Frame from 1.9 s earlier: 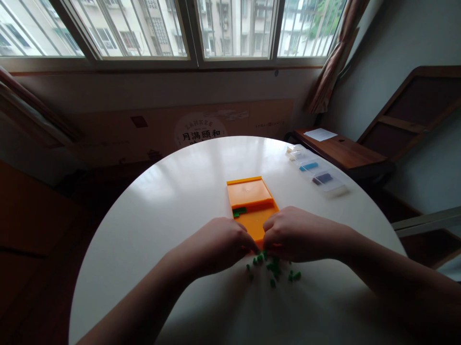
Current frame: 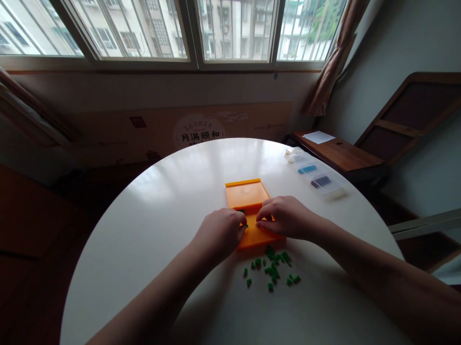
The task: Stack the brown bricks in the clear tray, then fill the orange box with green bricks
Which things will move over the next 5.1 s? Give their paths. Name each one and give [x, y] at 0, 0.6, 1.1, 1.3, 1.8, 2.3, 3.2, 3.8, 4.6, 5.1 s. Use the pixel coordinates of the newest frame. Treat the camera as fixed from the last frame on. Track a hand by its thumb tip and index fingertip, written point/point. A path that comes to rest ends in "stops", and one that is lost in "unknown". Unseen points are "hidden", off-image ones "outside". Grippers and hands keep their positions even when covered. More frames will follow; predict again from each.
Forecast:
small green brick: [246, 226] [236, 218] stops
small green brick: [257, 225] [246, 226] [241, 219] stops
small green brick: hidden hidden hidden [253, 223] [245, 219] [242, 217] stops
left hand: [242, 227]/[245, 229] [232, 213]/[228, 213] [232, 217]/[230, 220] [233, 217]/[231, 219] [238, 227]/[239, 232] [242, 235]/[241, 231] [243, 235]/[241, 227] [242, 236]/[239, 230] stops
right hand: [261, 223]/[259, 225] [256, 229]/[248, 228] [253, 222]/[247, 221] [260, 223]/[256, 225] [254, 221]/[247, 222] [253, 222]/[246, 223] [253, 220]/[244, 219] [253, 219]/[249, 223] stops

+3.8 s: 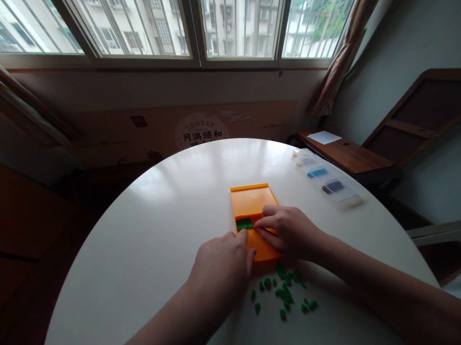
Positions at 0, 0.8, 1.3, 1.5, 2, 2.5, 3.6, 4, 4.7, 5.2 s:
left hand: [249, 250]/[245, 241] [251, 249]/[246, 245] [250, 247]/[246, 245] [248, 249]/[245, 244] [247, 262]/[234, 272] [242, 282]/[221, 289] [243, 284]/[222, 292] [244, 285]/[221, 291] [251, 282]/[223, 289] [249, 283]/[222, 291]
right hand: [261, 230]/[257, 233] [259, 228]/[257, 230] [258, 228]/[258, 231] [258, 228]/[258, 230] [283, 237]/[275, 240] [312, 271]/[308, 284] [312, 274]/[305, 283] [322, 290]/[319, 299] [322, 304]/[331, 306] [321, 300]/[330, 306]

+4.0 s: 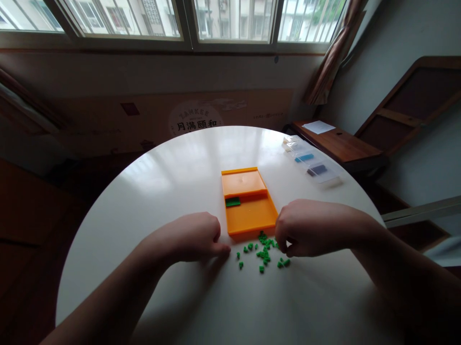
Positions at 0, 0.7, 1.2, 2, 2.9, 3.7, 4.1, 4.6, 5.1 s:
small green brick: [287, 263] [286, 263] [283, 261] [254, 203] [248, 202] [252, 206] [248, 206] [247, 203] [243, 202]
left hand: [227, 250]/[208, 256] [234, 247]/[210, 255] [232, 248]/[209, 255] [226, 203]/[217, 210] [229, 210]/[221, 212] stops
right hand: [292, 250]/[290, 257] [291, 260]/[298, 262] [291, 257]/[298, 262] [258, 202]/[259, 206] [253, 201]/[248, 203] [256, 201]/[251, 204] [253, 202]/[250, 205] [250, 203]/[248, 206] [246, 200]/[247, 204]

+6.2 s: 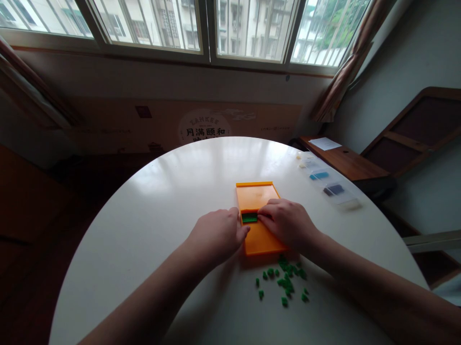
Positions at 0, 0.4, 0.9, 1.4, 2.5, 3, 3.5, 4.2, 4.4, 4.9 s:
small green brick: hidden hidden hidden hidden hidden [295, 265] [273, 218] [269, 222] [268, 220] [260, 217]
left hand: [247, 228]/[238, 226] [247, 228]/[238, 226] [248, 228]/[238, 226] [249, 228]/[239, 225] [246, 224]/[229, 232] [246, 224]/[230, 232] [250, 224]/[233, 232] stops
right hand: [262, 215]/[260, 218] [262, 220]/[262, 223] [261, 219]/[262, 222] [267, 215]/[266, 217] [299, 262]/[305, 274] [302, 264]/[308, 276] [279, 220]/[276, 221] [274, 217]/[270, 218] [273, 221]/[271, 223] [265, 217]/[263, 219]

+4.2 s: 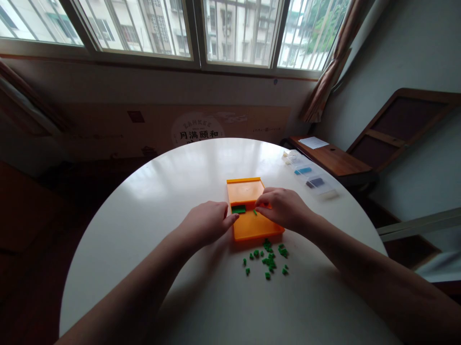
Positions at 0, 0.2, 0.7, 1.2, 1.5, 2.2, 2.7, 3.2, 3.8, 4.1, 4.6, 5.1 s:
small green brick: [255, 213] [255, 211] [248, 209] stops
right hand: [259, 207]/[256, 210] [258, 212]/[257, 214] [252, 208]/[251, 211] [249, 208]/[249, 211] [249, 208]/[248, 211] [289, 235]/[284, 246] [297, 241]/[296, 254] [298, 244]/[292, 254] [290, 253]/[282, 261] [290, 252]/[286, 260] [297, 247]/[291, 253] [292, 247]/[291, 254]

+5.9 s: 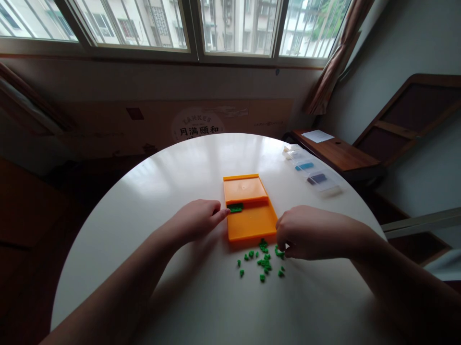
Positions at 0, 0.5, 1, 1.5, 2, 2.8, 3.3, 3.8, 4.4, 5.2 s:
small green brick: [279, 253] [278, 249] [262, 217] [255, 215] [254, 214] [250, 207] [244, 206] stops
right hand: [289, 251]/[290, 257] [290, 246]/[289, 256] [269, 218]/[263, 221] [261, 213]/[256, 216] [261, 213]/[255, 218] [254, 207]/[250, 208] [248, 205]/[249, 208] [249, 205]/[249, 208] [249, 205]/[248, 208] [253, 207]/[250, 210]

